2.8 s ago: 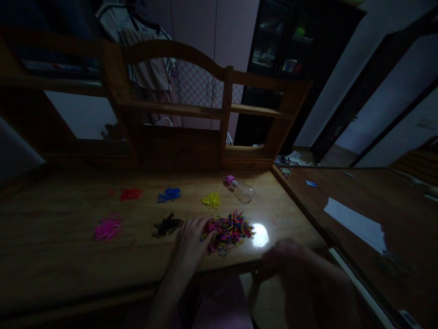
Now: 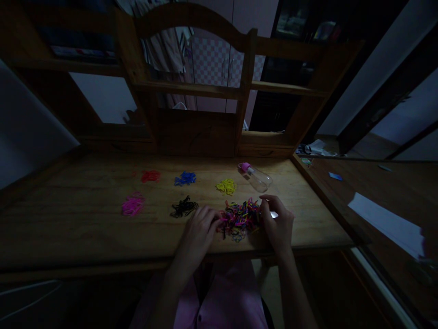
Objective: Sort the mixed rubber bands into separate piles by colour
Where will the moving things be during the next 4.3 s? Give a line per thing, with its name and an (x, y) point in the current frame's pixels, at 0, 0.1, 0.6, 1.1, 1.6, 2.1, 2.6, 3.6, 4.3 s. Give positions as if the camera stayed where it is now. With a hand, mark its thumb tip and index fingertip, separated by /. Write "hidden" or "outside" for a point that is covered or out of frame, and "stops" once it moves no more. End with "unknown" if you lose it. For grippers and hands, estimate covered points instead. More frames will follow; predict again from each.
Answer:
small bunch of pink rubber bands: hidden (217, 216) (218, 215) (216, 214) (216, 213) (218, 214) (217, 215) (224, 218) (233, 218)
left hand: (221, 219)/(222, 222) (219, 218)/(220, 221) (217, 217)/(218, 217) (215, 215)/(215, 213) (215, 214)/(215, 214) (216, 216)/(215, 216) (217, 217)/(215, 217) (223, 218)/(223, 215) (239, 231)/(256, 217)
right hand: (265, 203)/(261, 200) (267, 202)/(262, 199) (244, 224)/(239, 222) (253, 217)/(250, 215) (241, 218)/(235, 219) (256, 207)/(253, 206) (255, 223)/(249, 223) (258, 211)/(255, 210) (235, 224)/(228, 217)

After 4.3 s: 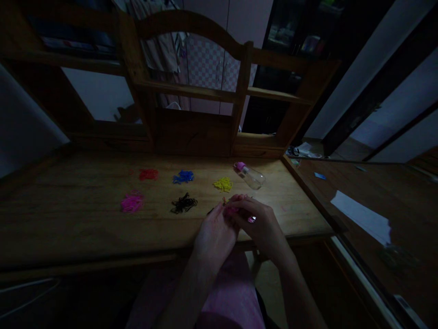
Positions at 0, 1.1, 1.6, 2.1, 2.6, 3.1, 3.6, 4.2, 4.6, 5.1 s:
small bunch of pink rubber bands: (232, 210) (116, 198) hidden hidden hidden hidden hidden hidden hidden hidden
left hand: (238, 222)/(252, 209) (112, 196)/(113, 187) unknown
right hand: (234, 216)/(228, 210) (275, 207)/(271, 204) (276, 205)/(274, 202) (275, 205)/(272, 203) (275, 206)/(272, 204) (274, 207)/(272, 204) (274, 206)/(271, 204) (242, 225)/(235, 220) (241, 218)/(236, 219) (238, 218)/(234, 220)

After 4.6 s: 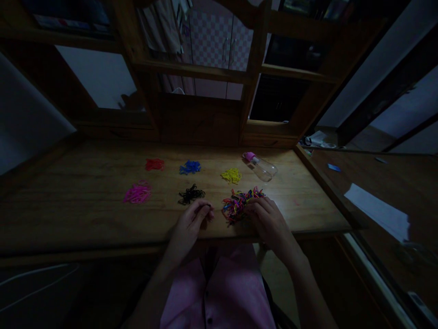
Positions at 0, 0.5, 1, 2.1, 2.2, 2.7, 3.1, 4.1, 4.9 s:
small bunch of black rubber bands: (211, 208) (212, 209) (212, 209) (233, 206) (236, 210) (235, 208) (232, 214) hidden hidden
left hand: (210, 206)/(211, 210) (212, 208)/(215, 212) (212, 207)/(216, 211) (230, 212)/(237, 212) (236, 214)/(241, 215) (234, 213)/(239, 212) (228, 211)/(233, 204) (166, 192)/(181, 179) (200, 185)/(204, 175)
right hand: (251, 212)/(246, 212) (247, 211)/(243, 214) (244, 217)/(230, 214) (243, 208)/(238, 207) (243, 208)/(239, 208) (253, 204)/(250, 203) (240, 220)/(236, 217) (261, 219)/(254, 213) (292, 195)/(285, 195)

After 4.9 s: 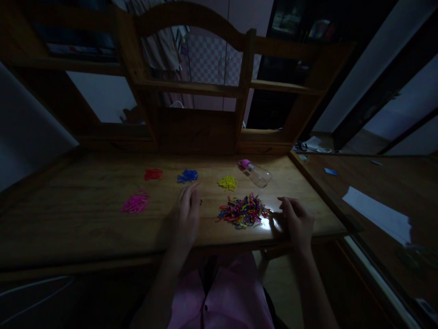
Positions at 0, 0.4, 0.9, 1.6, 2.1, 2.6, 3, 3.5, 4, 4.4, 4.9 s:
left hand: (196, 192)/(200, 183) (234, 203)/(240, 199) (248, 203)/(258, 195) (233, 205)/(242, 194) (230, 202)/(237, 199) (244, 212)/(250, 210) (245, 213)/(246, 212) (245, 198)/(243, 197) (242, 194)/(240, 192) (240, 192)/(239, 189) (246, 203)/(244, 201)
right hand: (285, 199)/(280, 200) (286, 201)/(280, 202) (286, 201)/(280, 202) (286, 202)/(280, 203) (286, 202)/(279, 203) (286, 201)/(279, 203) (286, 202)/(280, 203) (286, 202)/(279, 203) (285, 202)/(279, 203) (283, 202)/(277, 203) (255, 207)/(252, 203)

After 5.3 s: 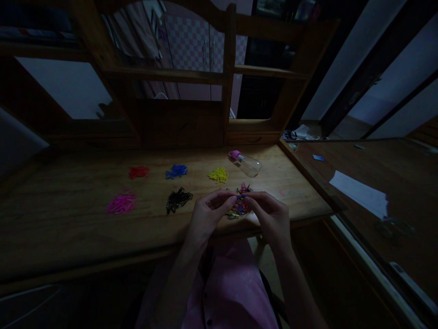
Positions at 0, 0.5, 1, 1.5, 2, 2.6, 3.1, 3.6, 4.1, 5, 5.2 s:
few black rubber bands: (239, 196) (188, 196) hidden hidden hidden hidden hidden hidden hidden hidden hidden
blue rubber band: (240, 196) (188, 196) (179, 201) (179, 202) (181, 198) (168, 169) hidden hidden hidden hidden hidden
left hand: (237, 198)/(236, 196) (186, 197)/(188, 193) (173, 202)/(177, 199) (178, 203)/(178, 197) (177, 200)/(180, 199) (170, 169)/(171, 167) (229, 191)/(235, 191) (238, 194)/(242, 194) (232, 191)/(234, 187) (236, 191)/(235, 192) (228, 185)/(230, 186)
right hand: (248, 199)/(245, 197) (248, 199)/(244, 195) (240, 196)/(237, 193) (238, 198)/(237, 194) (229, 197)/(228, 195) (219, 189)/(214, 185) (271, 178)/(264, 180) stops

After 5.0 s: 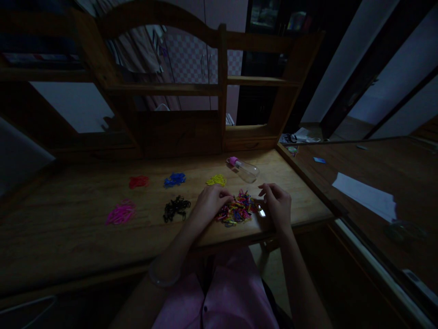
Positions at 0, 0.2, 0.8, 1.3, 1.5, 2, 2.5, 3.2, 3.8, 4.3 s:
small bunch of pink rubber bands: hidden hidden (223, 214) (223, 215) (221, 213) (216, 231) (208, 215) (224, 228) (221, 230) (114, 218)
left hand: (233, 198)/(233, 199) (225, 192)/(227, 193) (221, 219)/(224, 216) (223, 214)/(225, 218) (220, 212)/(222, 216) (213, 232)/(216, 230) (205, 219)/(209, 214) (225, 222)/(224, 222) (196, 220)/(201, 200) (106, 220)/(115, 212)
right hand: (266, 185)/(260, 189) (265, 185)/(260, 189) (265, 186)/(259, 189) (265, 186)/(259, 190) (264, 186)/(259, 190) (250, 215)/(244, 210) (247, 211)/(247, 210) (253, 200)/(251, 205) (235, 218)/(230, 216) (267, 204)/(261, 200)

